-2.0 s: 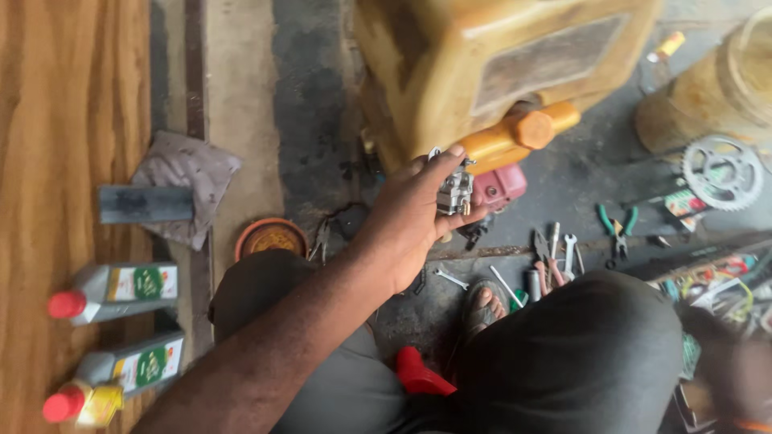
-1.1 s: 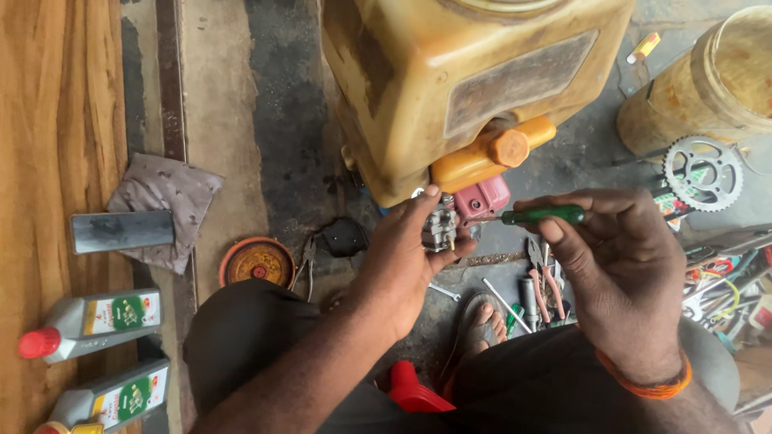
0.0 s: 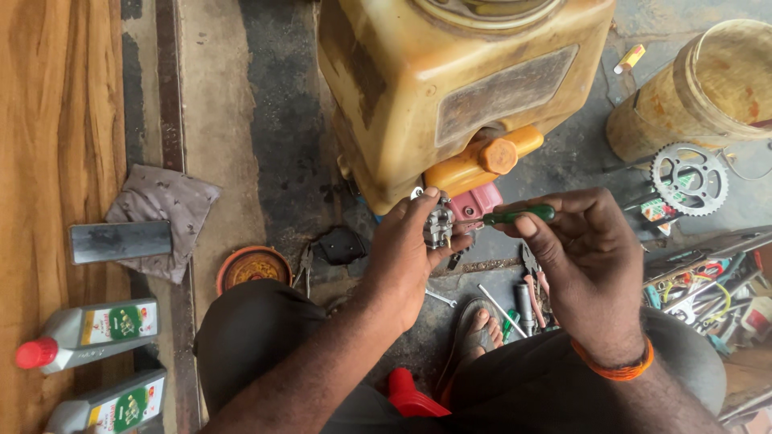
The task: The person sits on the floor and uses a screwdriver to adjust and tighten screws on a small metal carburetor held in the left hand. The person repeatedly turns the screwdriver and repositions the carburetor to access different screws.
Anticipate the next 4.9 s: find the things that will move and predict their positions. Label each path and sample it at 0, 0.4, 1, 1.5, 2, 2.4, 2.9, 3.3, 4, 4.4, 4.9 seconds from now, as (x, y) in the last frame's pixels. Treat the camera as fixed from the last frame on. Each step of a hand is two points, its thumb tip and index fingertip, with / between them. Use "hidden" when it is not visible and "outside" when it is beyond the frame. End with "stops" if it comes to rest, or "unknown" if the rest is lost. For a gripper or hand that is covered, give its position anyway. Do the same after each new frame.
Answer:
small metal carburetor: (438, 223) (449, 224) (439, 223) (435, 232) (434, 231) (430, 227) (430, 235) (432, 237) (438, 241) stops
green-handled screwdriver: (502, 217) (520, 223) (504, 229) (496, 240) (493, 240) (483, 242) (489, 246) (487, 248) (493, 252) stops
left hand: (431, 193)/(445, 199) (446, 192)/(459, 193) (433, 193)/(450, 200) (432, 202)/(448, 209) (431, 200)/(444, 206) (429, 197)/(441, 208) (428, 201)/(439, 209) (430, 206)/(441, 213) (436, 210)/(444, 215) stops
right hand: (525, 226)/(539, 215) (521, 230)/(533, 228) (501, 236)/(516, 229) (496, 254)/(503, 231) (494, 252)/(508, 238) (487, 253)/(499, 246) (479, 259)/(494, 238) (478, 264)/(484, 243) (483, 267)/(490, 249) (487, 262)/(509, 254) (484, 275)/(490, 254)

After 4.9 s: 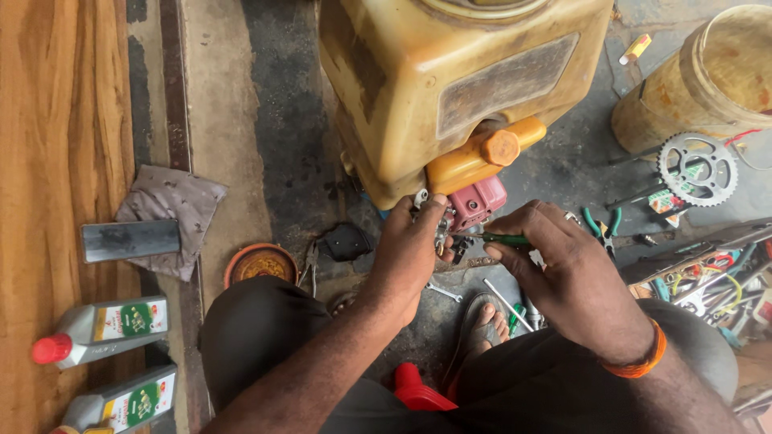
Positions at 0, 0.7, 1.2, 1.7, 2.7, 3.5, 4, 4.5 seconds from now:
right hand: (489, 257)/(495, 236) (494, 240)/(505, 236) (490, 249)/(502, 237) (494, 247)/(512, 230) (490, 249)/(502, 240) (486, 256)/(495, 240) (485, 251)/(503, 237) (494, 256)/(496, 238)

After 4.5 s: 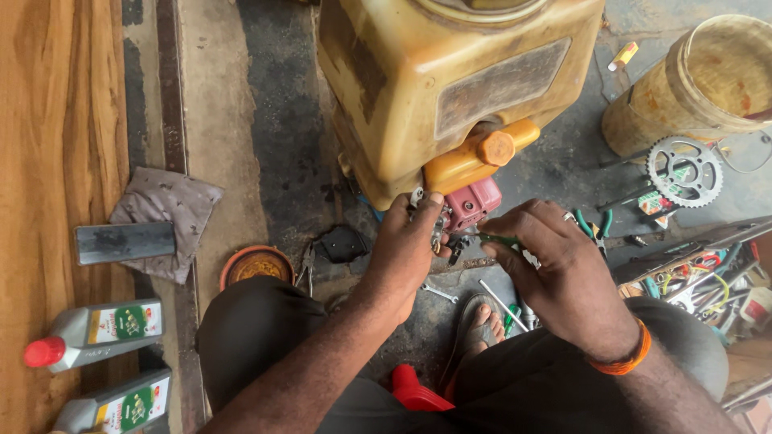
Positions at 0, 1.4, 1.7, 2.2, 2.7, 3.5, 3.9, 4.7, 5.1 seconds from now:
small metal carburetor: (439, 227) (444, 223) (444, 222) (447, 224) (455, 228) (470, 236) (477, 236) (487, 236) (489, 237)
green-handled screwdriver: (493, 237) (503, 236) (510, 237) (516, 239) (526, 241) (557, 253) (572, 252) (584, 249) (611, 257)
left hand: (436, 196)/(445, 203) (443, 193)/(454, 194) (443, 191)/(453, 193) (450, 192)/(460, 191) (456, 195)/(466, 194) (475, 201)/(483, 204) (480, 203)/(489, 207) (490, 204)/(496, 206) (495, 204)/(498, 205)
right hand: (490, 249)/(492, 231) (495, 244)/(503, 232) (498, 252)/(505, 233) (499, 248)/(509, 233) (510, 264)/(527, 239) (540, 271)/(547, 244) (551, 263)/(564, 249) (572, 263)/(588, 249) (603, 279)/(612, 254)

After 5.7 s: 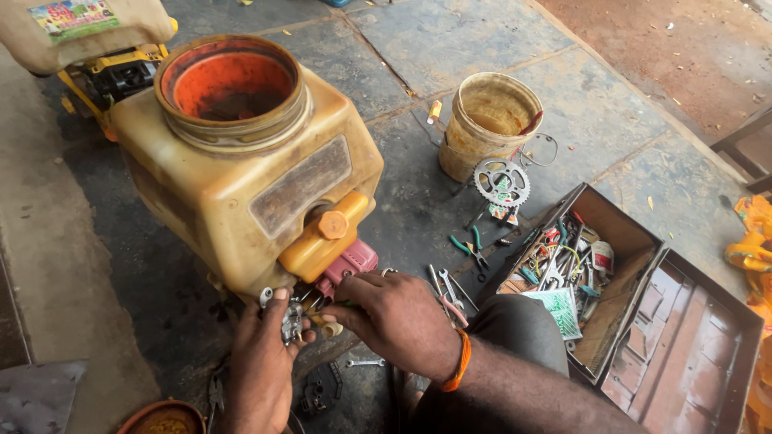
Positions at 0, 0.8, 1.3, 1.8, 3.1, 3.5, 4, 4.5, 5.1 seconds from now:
green-handled screwdriver: (332, 306) hidden hidden hidden hidden hidden (342, 314) (322, 310) (316, 313)
right hand: (325, 321)/(338, 298) (330, 325)/(334, 298) (350, 318)/(338, 296) (356, 326)/(335, 291) (327, 328)/(332, 310) (327, 329)/(338, 311) (328, 330)/(329, 309) (304, 333)/(312, 318) (310, 334)/(311, 317)

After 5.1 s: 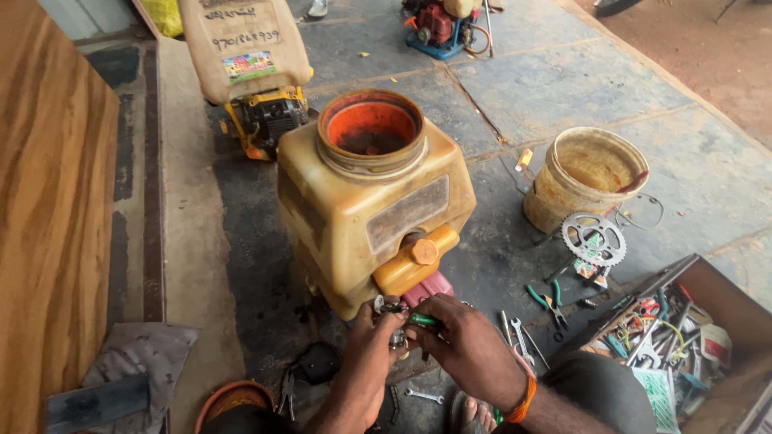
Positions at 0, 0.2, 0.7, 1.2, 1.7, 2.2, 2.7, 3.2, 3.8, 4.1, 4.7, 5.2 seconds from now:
small metal carburetor: (392, 322) (395, 316) (372, 320) (366, 313) (364, 314) (383, 319) (396, 312) (380, 321) (392, 316) stops
green-handled screwdriver: (420, 318) (417, 314) (396, 316) (396, 299) (388, 312) (411, 315) (428, 305) (414, 313) (424, 308) hidden hidden hidden
left hand: (398, 311)/(399, 302) (396, 304)/(395, 293) (372, 310)/(372, 296) (361, 299)/(364, 287) (361, 302)/(365, 291) (389, 307)/(391, 298) (399, 302)/(403, 293) (384, 314)/(386, 298) (396, 309)/(397, 297) (391, 304)/(395, 294) stops
right hand: (413, 335)/(414, 322) (413, 333)/(410, 312) (386, 332)/(391, 317) (387, 316)/(392, 298) (382, 330)/(383, 312) (402, 330)/(408, 312) (422, 320)/(426, 302) (406, 330)/(413, 315) (418, 325)/(414, 305) (432, 303)/(423, 301) (404, 324)/(408, 318) (403, 334)/(408, 319)

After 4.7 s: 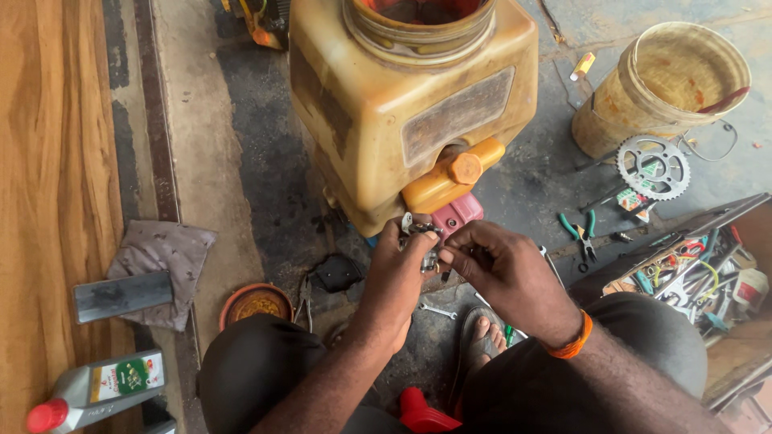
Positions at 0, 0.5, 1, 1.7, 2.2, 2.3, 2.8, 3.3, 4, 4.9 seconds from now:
small metal carburetor: (425, 245) (424, 242) (426, 242) (427, 243) (427, 244) (427, 244) (424, 246) (425, 245) (412, 237) (435, 260)
green-handled screwdriver: hidden hidden hidden hidden hidden hidden (506, 250) (516, 252) (533, 239) (529, 239)
small thin metal screw: hidden hidden hidden hidden hidden (445, 249) (457, 246) (463, 250) (479, 233) (472, 233)
left hand: (430, 235)/(429, 222) (428, 233)/(427, 220) (432, 234)/(430, 220) (432, 235)/(431, 224) (432, 235)/(431, 221) (432, 235)/(431, 219) (424, 231)/(435, 223) (418, 222)/(442, 222) (402, 216)/(423, 216) (453, 234)/(461, 237)
right hand: (445, 258)/(448, 251) (442, 269)/(448, 252) (444, 262)/(447, 250) (447, 264)/(451, 251) (447, 265)/(451, 249) (449, 263)/(451, 246) (468, 259)/(467, 244) (477, 262)/(471, 247) (494, 244)/(493, 228) (489, 246)/(486, 227)

